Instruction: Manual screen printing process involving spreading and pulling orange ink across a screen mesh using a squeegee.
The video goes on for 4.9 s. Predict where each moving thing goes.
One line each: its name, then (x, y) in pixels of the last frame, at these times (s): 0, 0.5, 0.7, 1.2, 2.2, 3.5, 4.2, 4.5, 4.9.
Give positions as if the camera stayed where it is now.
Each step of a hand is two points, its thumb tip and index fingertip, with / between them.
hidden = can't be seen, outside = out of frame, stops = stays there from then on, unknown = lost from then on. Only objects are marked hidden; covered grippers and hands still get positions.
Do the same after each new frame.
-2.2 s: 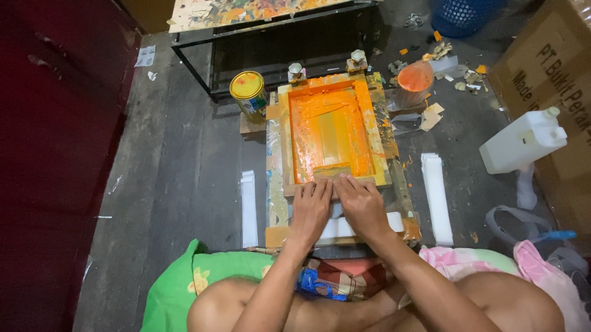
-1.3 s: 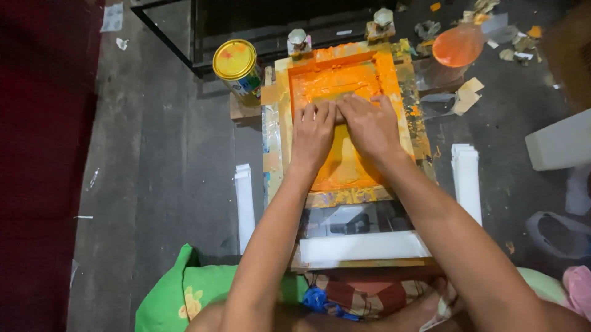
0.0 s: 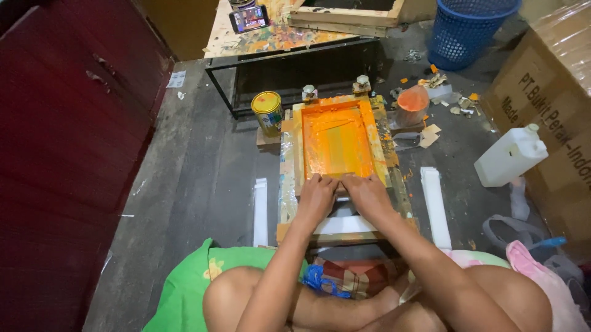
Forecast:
wooden squeegee: (340, 183) (341, 178) (339, 178) (339, 178) (340, 177) (334, 131) (339, 169) (343, 181) (344, 187)
left hand: (333, 194)/(337, 183) (337, 205)/(339, 183) (337, 204)/(338, 182) (339, 208)/(337, 183) (339, 207)/(337, 184) (329, 129)/(330, 125) (333, 170)/(334, 170) (332, 190)/(333, 184) (334, 194)/(338, 185)
right hand: (352, 187)/(346, 189) (350, 195)/(342, 182) (350, 196)/(342, 182) (348, 196)/(341, 182) (349, 197)/(340, 183) (341, 138)/(334, 127) (351, 173)/(345, 171) (357, 185)/(347, 183) (355, 192)/(349, 191)

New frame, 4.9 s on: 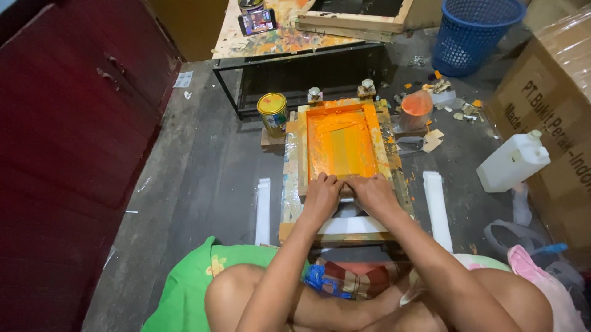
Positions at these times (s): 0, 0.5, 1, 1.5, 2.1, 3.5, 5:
right hand: (357, 191)/(352, 190) (354, 191)/(345, 183) (353, 196)/(345, 183) (352, 201)/(345, 184) (352, 201)/(345, 184) (348, 186)/(345, 179) (356, 191)/(350, 187)

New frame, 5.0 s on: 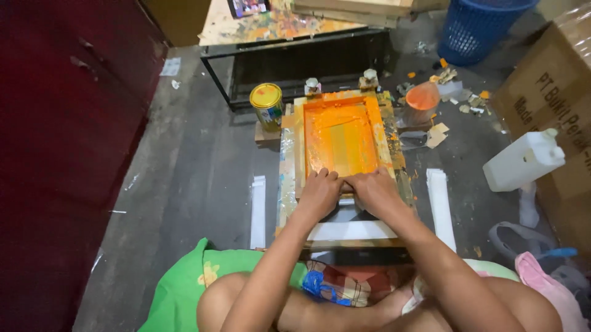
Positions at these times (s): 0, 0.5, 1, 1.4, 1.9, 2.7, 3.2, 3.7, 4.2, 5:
wooden squeegee: (345, 184) (345, 184) (346, 179) (345, 179) (345, 180) (345, 181) (345, 182) (341, 159) (337, 123) (345, 185)
left hand: (337, 188)/(339, 185) (339, 198)/(343, 189) (345, 213)/(344, 185) (346, 211)/(344, 185) (346, 213)/(344, 186) (346, 214)/(344, 186) (341, 201)/(344, 186) (333, 169)/(338, 155) (330, 133)/(334, 121) (337, 193)/(337, 185)
right hand: (359, 194)/(352, 190) (359, 198)/(347, 191) (356, 199)/(348, 185) (352, 201)/(346, 186) (353, 203)/(346, 187) (354, 202)/(347, 187) (352, 196)/(345, 188) (348, 160)/(342, 153) (342, 123)/(338, 119) (361, 190)/(352, 188)

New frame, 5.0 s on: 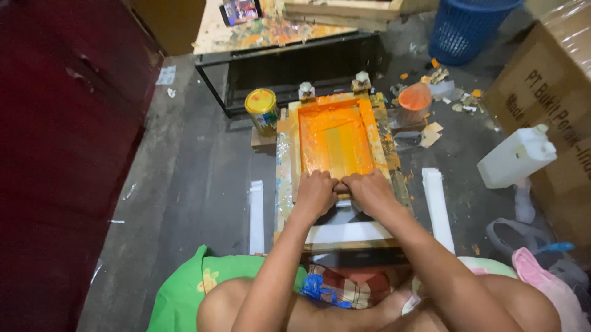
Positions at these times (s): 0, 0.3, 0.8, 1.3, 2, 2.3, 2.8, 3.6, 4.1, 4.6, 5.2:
wooden squeegee: (340, 186) (341, 185) (341, 183) (340, 182) (341, 183) (341, 183) (341, 183) (339, 170) (334, 125) (337, 164) (340, 191)
left hand: (332, 194)/(332, 186) (340, 208)/(339, 191) (341, 218)/(338, 190) (342, 218)/(339, 190) (341, 218)/(338, 189) (341, 219)/(337, 189) (342, 219)/(338, 190) (333, 175)/(334, 167) (330, 126)/(332, 120) (331, 170)/(332, 167) (337, 203)/(335, 195)
right hand: (355, 190)/(347, 188) (352, 198)/(344, 195) (349, 213)/(344, 189) (349, 208)/(341, 189) (347, 207)/(340, 189) (349, 207)/(341, 190) (347, 199)/(340, 190) (348, 168)/(344, 164) (341, 126)/(337, 120) (344, 166)/(344, 166) (351, 195)/(343, 194)

